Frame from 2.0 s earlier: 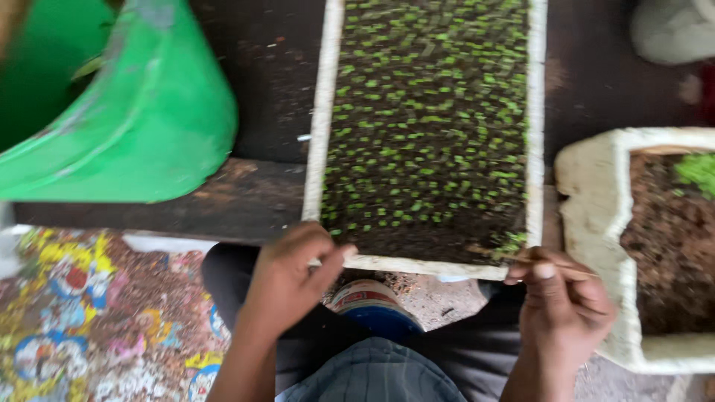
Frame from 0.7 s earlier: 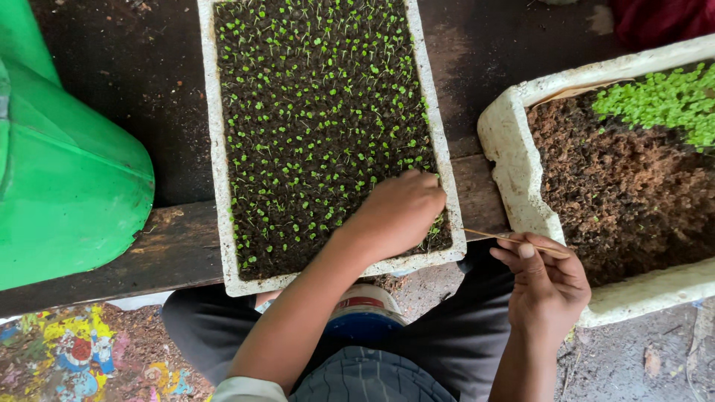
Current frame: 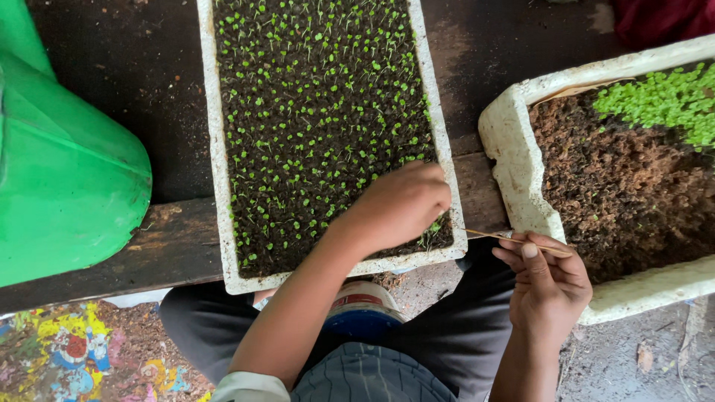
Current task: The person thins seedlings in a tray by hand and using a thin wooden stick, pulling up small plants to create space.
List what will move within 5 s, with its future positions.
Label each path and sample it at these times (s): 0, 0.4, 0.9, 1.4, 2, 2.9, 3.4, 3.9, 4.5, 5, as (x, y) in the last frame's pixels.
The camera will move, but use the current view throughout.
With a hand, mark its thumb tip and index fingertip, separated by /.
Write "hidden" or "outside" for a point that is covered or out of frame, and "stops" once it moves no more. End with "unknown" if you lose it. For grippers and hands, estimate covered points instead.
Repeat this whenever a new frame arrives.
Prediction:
thin wooden stick: (516, 240) (513, 251) (467, 249) (468, 250) (480, 243) (459, 259) (439, 256) (439, 255) (416, 261) (352, 252)
small green seedling: hidden (419, 213) (436, 238) (434, 238) (429, 235) (409, 245) (391, 253) (393, 256) (351, 266) (214, 253)
left hand: (434, 209)/(433, 220) (414, 211)/(422, 210) (423, 233)/(431, 233) (420, 239)/(429, 231) (412, 233)/(420, 231) (402, 245)/(405, 243) (382, 252)/(383, 250) (381, 258)/(390, 253) (341, 264)/(348, 263) (206, 255)/(210, 254)
right hand: (529, 247)/(532, 239) (521, 244)/(514, 233) (435, 255)/(431, 240) (427, 250)/(430, 237) (443, 239)/(444, 231) (413, 260)/(418, 239) (398, 268)/(402, 254) (398, 262)/(400, 255) (377, 275)/(380, 271) (345, 255)/(331, 259)

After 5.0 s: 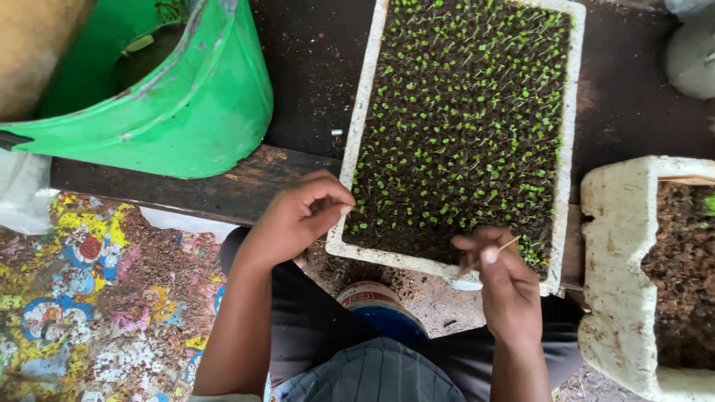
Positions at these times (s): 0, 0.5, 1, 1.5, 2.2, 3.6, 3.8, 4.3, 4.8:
thin wooden stick: (492, 254) (416, 219) (414, 217) (407, 218) (472, 251) (595, 313) (566, 295) (439, 231) (431, 224)
small green seedling: hidden hidden hidden hidden hidden (533, 240) (479, 224) hidden hidden
left hand: (347, 209)/(353, 209) (365, 219)/(369, 224) (367, 215)/(366, 229) (364, 217)/(370, 226) (400, 234)/(369, 245) (522, 234)/(521, 237) (470, 220)/(473, 219) (373, 237)/(382, 247) (378, 223)/(388, 222)
right hand: (487, 254)/(462, 253) (418, 220)/(417, 210) (414, 219)/(412, 211) (408, 223)/(407, 215) (484, 260)/(488, 250) (606, 323)/(606, 311) (577, 303)/(577, 293) (448, 233)/(451, 223) (434, 226)/(437, 216)

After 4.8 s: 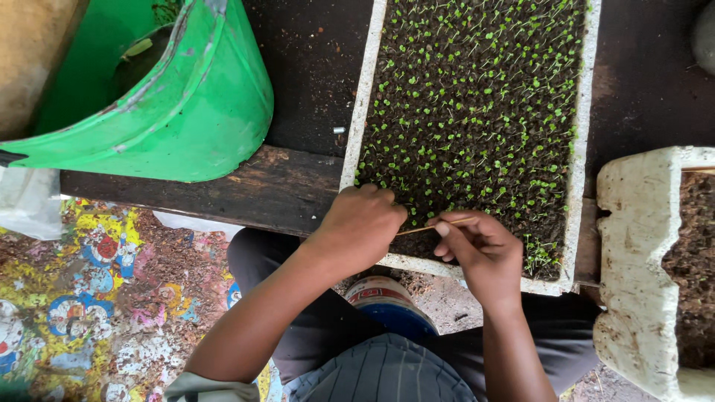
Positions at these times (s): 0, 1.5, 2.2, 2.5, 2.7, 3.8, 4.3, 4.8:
thin wooden stick: (436, 226) (632, 299) (636, 299) (646, 304) (650, 305) (445, 223) (447, 222) (442, 227)
small green seedling: hidden hidden hidden hidden (558, 260) hidden hidden (406, 232)
left hand: (382, 224)/(392, 223) (480, 243)/(477, 247) (552, 260)/(550, 259) (546, 258)/(555, 257) (550, 248)/(548, 255) (403, 222)/(396, 227) (401, 219)/(396, 224) (399, 222)/(395, 230)
right hand: (439, 227)/(441, 217) (625, 296)/(636, 294) (654, 309)/(663, 305) (664, 316)/(671, 312) (667, 320)/(672, 312) (453, 222)/(455, 214) (454, 221)/(455, 213) (445, 226)/(444, 221)

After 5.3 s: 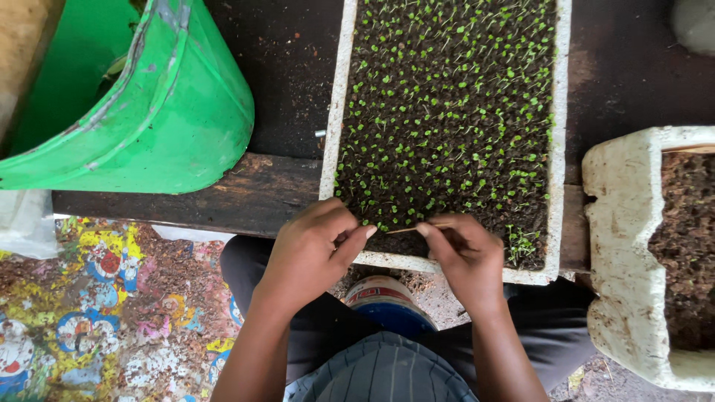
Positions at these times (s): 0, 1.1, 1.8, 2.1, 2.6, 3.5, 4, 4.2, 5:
thin wooden stick: (416, 229) (596, 265) (612, 283) (557, 282) (554, 283) (558, 266) (567, 262) (606, 273) (571, 252)
small green seedling: hidden hidden (511, 246) (524, 258) (516, 253) (522, 238) hidden hidden hidden
left hand: (368, 227)/(354, 239) (504, 225)/(504, 227) (504, 240)/(506, 242) (519, 251)/(518, 252) (517, 266)/(517, 256) (477, 250)/(486, 246) (456, 300)/(458, 308) (476, 304)/(448, 307) (512, 232)/(521, 233)
right hand: (424, 228)/(429, 224) (609, 276)/(617, 266) (611, 280)/(611, 264) (517, 276)/(516, 255) (513, 266)/(517, 255) (528, 250)/(529, 243) (545, 248)/(551, 244) (616, 265)/(593, 250) (587, 252)/(573, 243)

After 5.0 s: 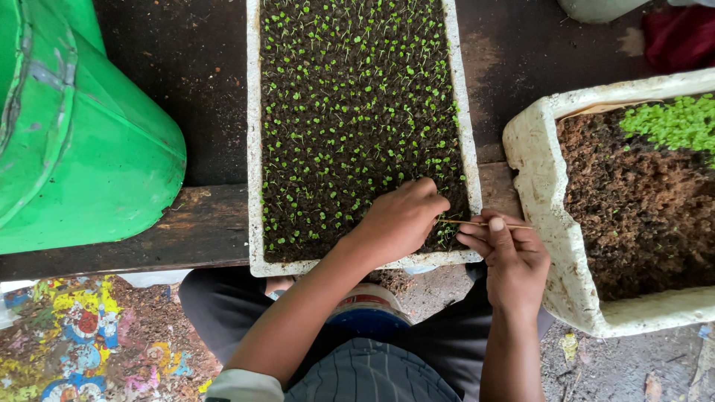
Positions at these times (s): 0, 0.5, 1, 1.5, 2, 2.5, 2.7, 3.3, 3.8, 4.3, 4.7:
thin wooden stick: (486, 224) (477, 221) (382, 224) (360, 219) (360, 219) (359, 220) (358, 222) (348, 229) (427, 215) (510, 231) (493, 222)
small green seedling: hidden (394, 222) (358, 233) (325, 244) hidden hidden hidden hidden hidden hidden hidden
left hand: (430, 215)/(439, 215) (382, 217)/(391, 218) (311, 241)/(322, 246) (315, 232)/(320, 241) (314, 230)/(316, 241) (316, 229)/(322, 236) (319, 232)/(326, 233) (321, 233)/(327, 235) (340, 228)/(333, 233) (429, 222)/(430, 222) (435, 219)/(442, 214)
right hand: (499, 221)/(488, 215) (492, 220)/(483, 214) (386, 223)/(385, 215) (364, 220)/(362, 214) (364, 220)/(361, 213) (361, 221)/(357, 216) (358, 223)/(355, 217) (351, 230)/(342, 225) (432, 221)/(438, 212) (518, 234)/(524, 226) (502, 225)/(505, 218)

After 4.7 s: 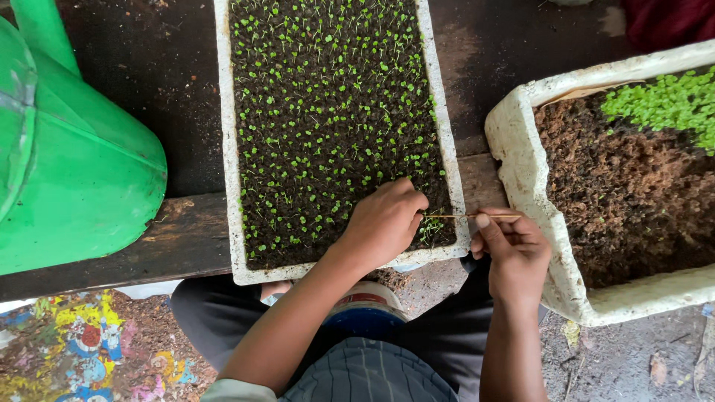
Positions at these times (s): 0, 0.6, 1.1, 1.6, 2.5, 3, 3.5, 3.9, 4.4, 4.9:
thin wooden stick: (474, 217) (469, 217) (366, 221) (353, 219) (345, 222) (341, 224) (482, 226) (471, 230) (465, 231) (449, 233)
small green seedling: hidden (381, 224) (301, 241) (320, 237) (312, 232) (301, 238) hidden hidden hidden hidden
left hand: (415, 217)/(422, 211) (371, 217)/(373, 213) (292, 227)/(300, 229) (313, 225)/(310, 233) (296, 228)/(304, 233) (283, 243)/(289, 244) (391, 234)/(390, 236) (413, 234)/(417, 229) (390, 234)/(396, 235) (365, 251)/(375, 249)
right hand: (482, 219)/(485, 212) (475, 218)/(479, 209) (373, 220)/(370, 211) (354, 219)/(354, 211) (348, 222)/(346, 218) (345, 222)/(346, 219) (492, 227)/(496, 215) (480, 229)/(484, 219) (477, 230)/(480, 221) (433, 242)/(423, 226)

